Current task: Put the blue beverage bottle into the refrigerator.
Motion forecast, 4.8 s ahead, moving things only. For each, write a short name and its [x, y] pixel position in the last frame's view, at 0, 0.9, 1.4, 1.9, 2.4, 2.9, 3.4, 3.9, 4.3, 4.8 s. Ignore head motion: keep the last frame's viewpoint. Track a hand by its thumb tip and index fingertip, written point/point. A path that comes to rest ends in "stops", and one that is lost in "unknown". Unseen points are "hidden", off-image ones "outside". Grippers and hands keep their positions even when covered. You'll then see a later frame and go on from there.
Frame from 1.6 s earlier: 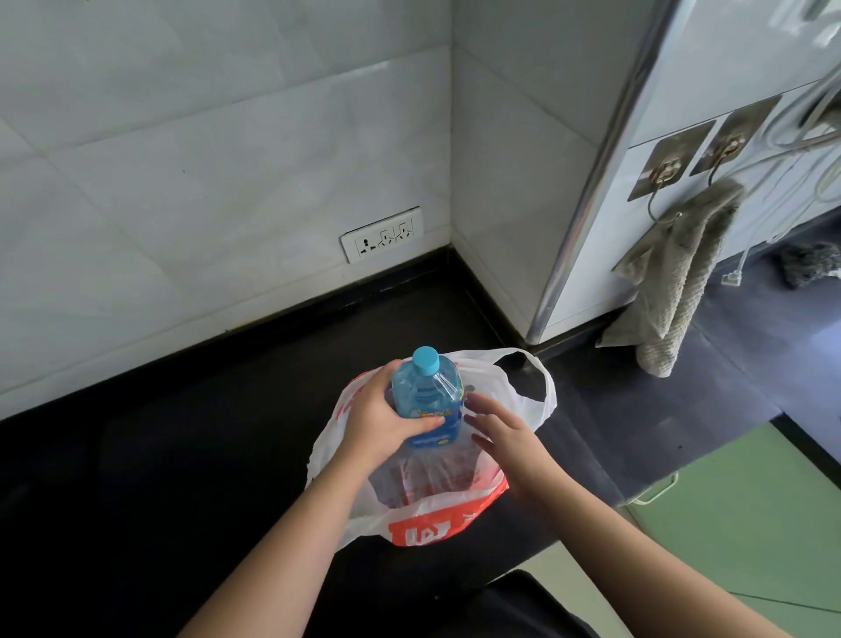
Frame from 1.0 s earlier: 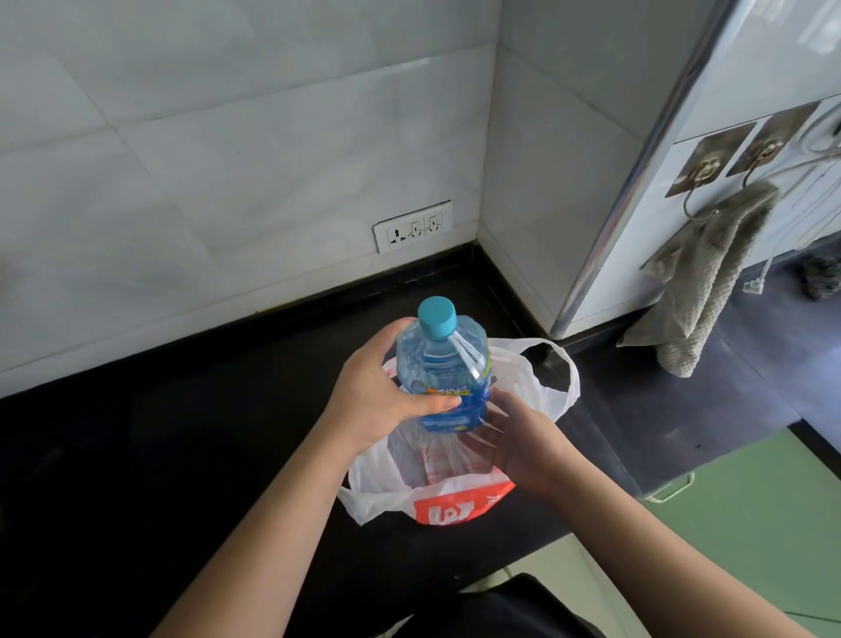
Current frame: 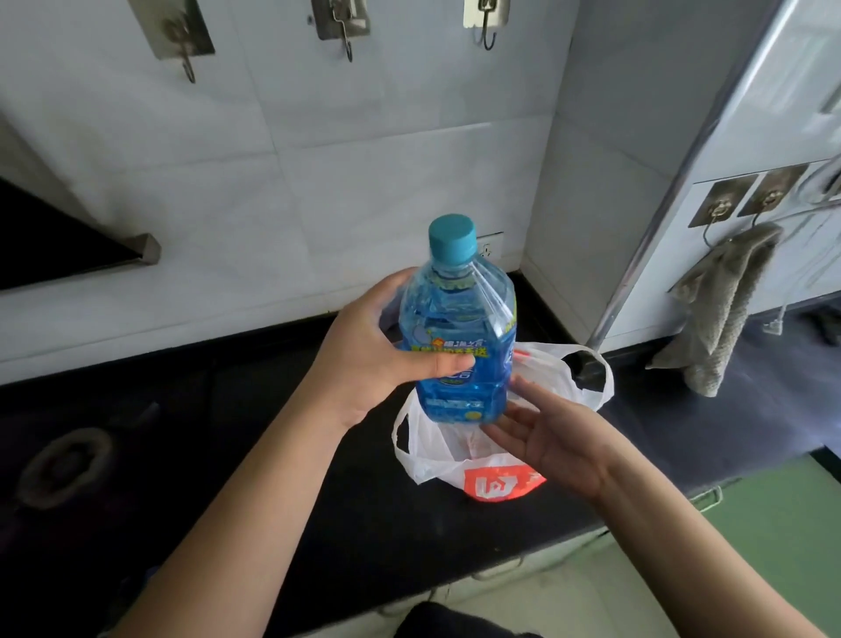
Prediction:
blue beverage bottle: [457, 329] [373, 523] hidden hidden hidden hidden hidden hidden hidden hidden
left hand: [467, 363]/[444, 284] [377, 550]/[322, 438] unknown
right hand: [502, 380]/[484, 381] [428, 491]/[403, 511] outside unknown

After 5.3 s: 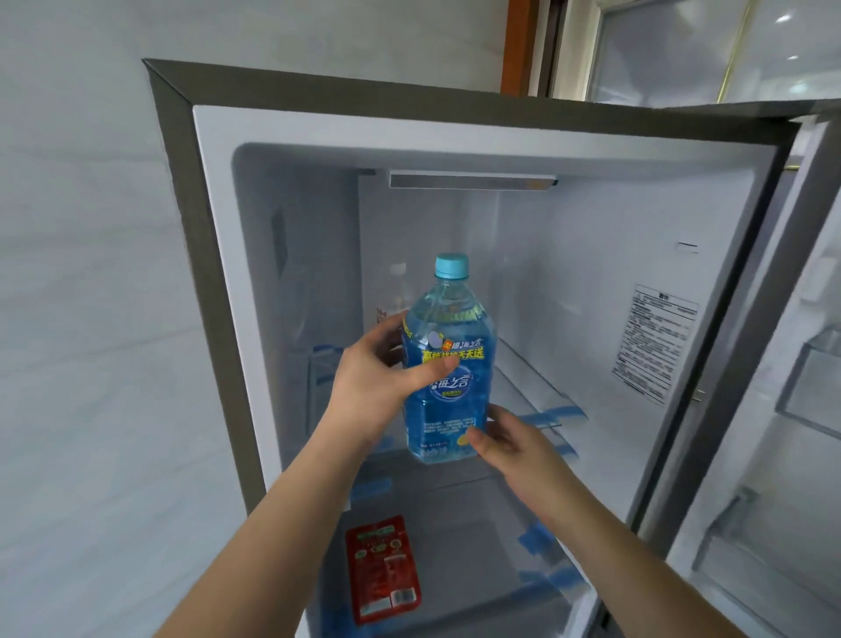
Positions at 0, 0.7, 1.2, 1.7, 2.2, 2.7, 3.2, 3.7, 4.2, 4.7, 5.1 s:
blue beverage bottle: [448, 366] [441, 344] [437, 348] stops
left hand: [453, 363]/[428, 320] [446, 348]/[432, 315] [448, 350]/[425, 321] [439, 352]/[411, 331] [438, 403]/[423, 369] [431, 402]/[416, 363] [426, 462]/[409, 423] [420, 547]/[409, 505] outside/[467, 578] outside outside
right hand: [462, 429]/[459, 403] [455, 392]/[455, 369] [451, 392]/[449, 372] [450, 389]/[451, 371] [466, 402]/[453, 377] [458, 406]/[449, 380] [442, 445]/[447, 420] [462, 532]/[472, 495] [548, 633]/[546, 578] outside outside

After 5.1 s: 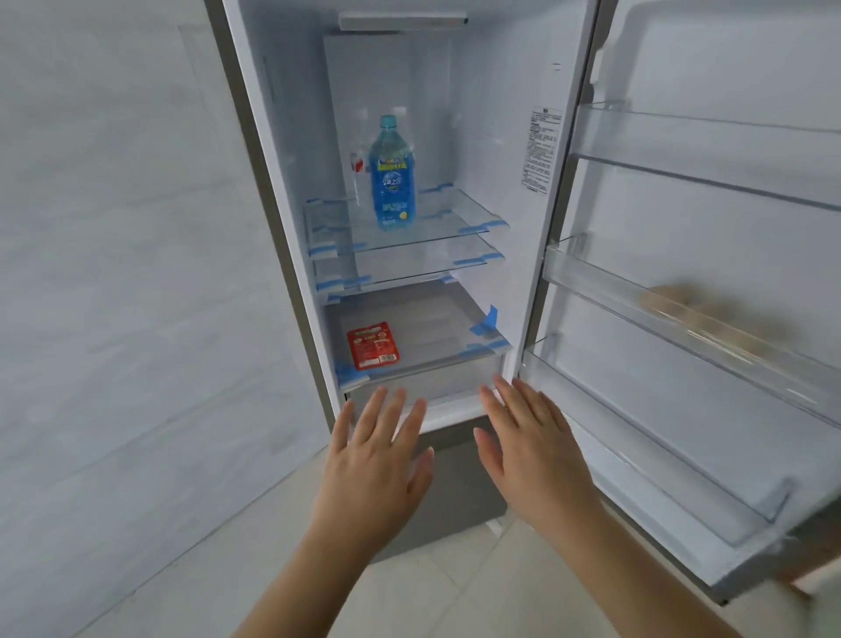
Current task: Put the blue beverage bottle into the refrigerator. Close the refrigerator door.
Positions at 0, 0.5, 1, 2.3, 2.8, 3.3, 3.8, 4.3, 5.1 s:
gray refrigerator door: [696, 270] [696, 270] [696, 270] [611, 312] [587, 312] [538, 291] [481, 272] [451, 230] [414, 214]
left hand: [427, 449]/[413, 411] [585, 530]/[568, 472] [762, 556]/[749, 500] [667, 602]/[653, 522] outside/[671, 564] outside/[562, 531] [477, 498]/[440, 447] [382, 402]/[380, 345] [350, 351]/[346, 279]
right hand: [482, 428]/[489, 395] [636, 522]/[642, 478] [790, 601]/[809, 556] [798, 590]/[840, 522] [722, 623]/[767, 545] [610, 607]/[630, 512] [496, 520]/[495, 438] [442, 414]/[438, 349] [392, 334]/[384, 278]

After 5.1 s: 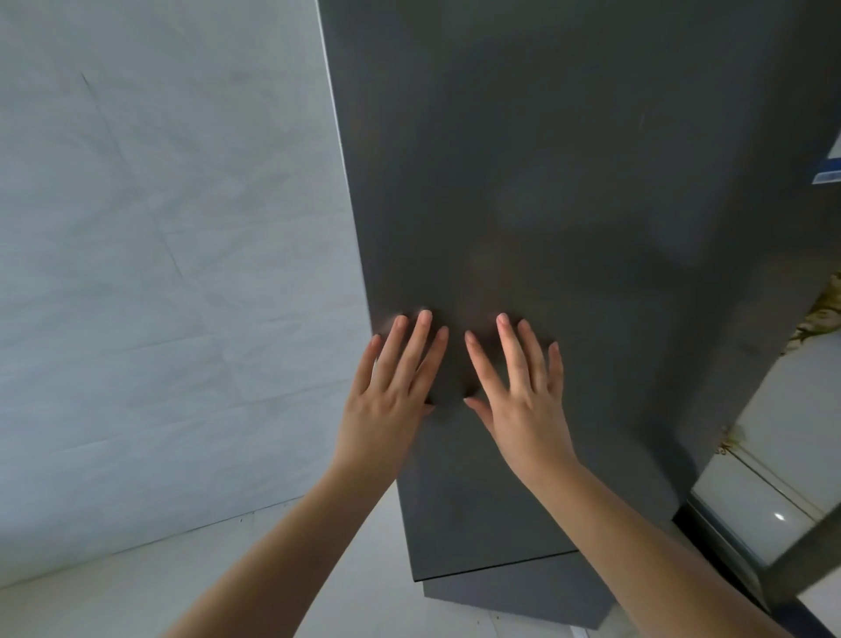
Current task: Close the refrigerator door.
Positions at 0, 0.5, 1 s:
gray refrigerator door: [559, 257] [536, 252] [538, 244]
left hand: [424, 397]/[431, 326] [423, 346]/[419, 294] [433, 339]/[424, 290]
right hand: [475, 391]/[476, 333] [462, 351]/[472, 300] [468, 336]/[475, 293]

